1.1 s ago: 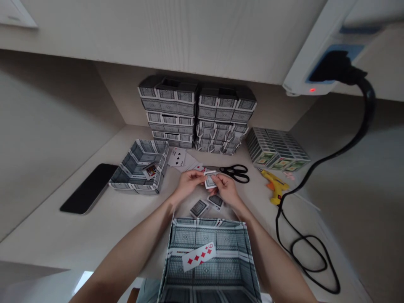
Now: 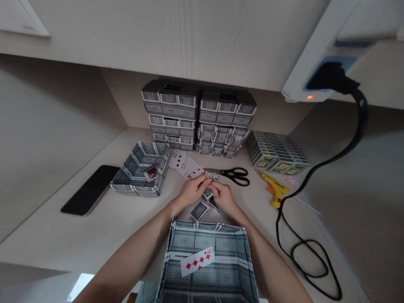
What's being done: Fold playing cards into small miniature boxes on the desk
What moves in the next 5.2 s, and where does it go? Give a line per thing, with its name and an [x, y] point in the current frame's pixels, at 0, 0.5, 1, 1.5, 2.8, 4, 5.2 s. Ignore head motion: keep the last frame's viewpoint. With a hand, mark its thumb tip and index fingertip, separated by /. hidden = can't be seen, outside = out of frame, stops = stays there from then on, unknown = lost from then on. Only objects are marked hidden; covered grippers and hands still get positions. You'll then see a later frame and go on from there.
playing card with grey patterned back: hidden hidden [180, 162] [211, 177] stops
left hand: [210, 182]/[207, 190] [198, 174]/[200, 171] [185, 171]/[183, 161] [202, 179]/[207, 173] [211, 184]/[208, 174] [208, 180]/[211, 171] [209, 182]/[210, 179]
right hand: [210, 188]/[206, 192] [214, 182]/[214, 191] [216, 180]/[219, 188] [208, 185]/[214, 167] [213, 180]/[216, 174] [211, 182]/[211, 182] [212, 180]/[211, 184]

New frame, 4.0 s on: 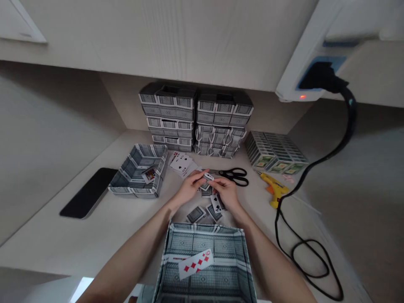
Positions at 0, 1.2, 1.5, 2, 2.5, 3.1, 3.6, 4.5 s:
playing card with grey patterned back: [209, 178] [208, 178] [207, 180] [207, 180] [207, 180] [206, 186] stops
left hand: [207, 180]/[210, 172] [208, 183]/[208, 180] [208, 183]/[209, 180] [208, 183]/[208, 180] [208, 184]/[208, 183] [205, 177]/[205, 182] [205, 179]/[205, 184] [205, 179]/[202, 186]

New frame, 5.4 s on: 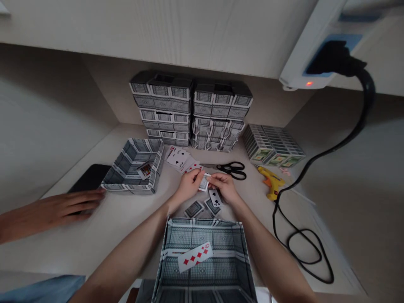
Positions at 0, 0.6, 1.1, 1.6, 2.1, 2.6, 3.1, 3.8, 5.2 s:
playing card with grey patterned back: [204, 183] [204, 182] [205, 181] [205, 181] [207, 174] [207, 172] [207, 173] [207, 175] [206, 180]
left hand: [204, 173]/[199, 183] [204, 173]/[198, 183] [203, 172]/[200, 181] [203, 173]/[199, 182] [205, 176]/[204, 174] [200, 178]/[209, 172] [204, 175]/[204, 161] [205, 173]/[205, 175] [205, 173]/[199, 181]
right hand: [208, 178]/[208, 182] [207, 179]/[208, 182] [209, 177]/[209, 181] [208, 179]/[209, 182] [213, 173]/[212, 173] [214, 171]/[212, 168] [212, 173]/[212, 171] [212, 173]/[211, 174] [210, 176]/[210, 179]

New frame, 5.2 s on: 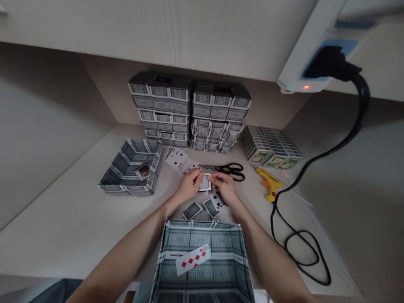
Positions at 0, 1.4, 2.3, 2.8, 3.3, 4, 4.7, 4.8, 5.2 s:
playing card with grey patterned back: [205, 182] [208, 178] [208, 178] [207, 180] [196, 191] stops
playing card with grey patterned back: hidden [179, 160] [179, 160] [179, 158] [187, 156] [212, 172] [211, 173] [211, 173] [203, 172]
left hand: [204, 175]/[198, 183] [209, 180]/[203, 192] [207, 179]/[203, 187] [184, 168]/[179, 156] [182, 166]/[186, 157] [209, 182]/[210, 171] [210, 182]/[207, 170] [209, 181]/[206, 170] [205, 175]/[200, 164]
right hand: [209, 178]/[209, 180] [212, 175]/[213, 176] [213, 175]/[211, 169] [214, 174]/[211, 169] [222, 169]/[219, 163] [206, 181]/[214, 162] [211, 177]/[212, 170] [212, 176]/[212, 170] [210, 177]/[209, 172]

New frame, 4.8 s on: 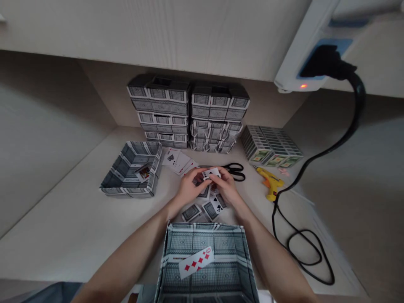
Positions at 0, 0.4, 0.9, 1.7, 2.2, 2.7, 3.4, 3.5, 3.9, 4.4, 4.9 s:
left hand: [209, 181]/[207, 171] [205, 176]/[200, 165] [205, 175]/[202, 182] [206, 177]/[205, 174] [206, 177]/[205, 174] [205, 177]/[206, 174] [206, 178]/[206, 175] [206, 178]/[207, 175] [207, 179]/[204, 178] stops
right hand: [212, 177]/[212, 171] [210, 177]/[209, 173] [210, 178]/[210, 174] [211, 176]/[211, 176] [210, 177]/[210, 176] [210, 177]/[210, 177] [210, 178]/[209, 179] stops

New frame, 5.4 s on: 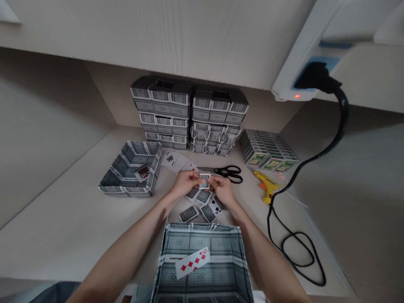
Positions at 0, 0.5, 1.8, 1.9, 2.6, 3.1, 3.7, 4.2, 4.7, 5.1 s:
left hand: [207, 181]/[200, 181] [203, 176]/[198, 183] [201, 175]/[198, 183] [201, 175]/[199, 183] [205, 176]/[201, 186] [205, 178]/[198, 188] [205, 178]/[199, 187] [203, 178]/[199, 186] [203, 177]/[199, 185] [190, 169]/[190, 171]
right hand: [206, 180]/[203, 181] [205, 181]/[205, 186] [207, 180]/[207, 184] [208, 179]/[207, 182] [212, 176]/[212, 180] [210, 177]/[208, 181] [209, 177]/[209, 180] [205, 180]/[206, 185] [205, 181]/[205, 184] [211, 177]/[210, 173]

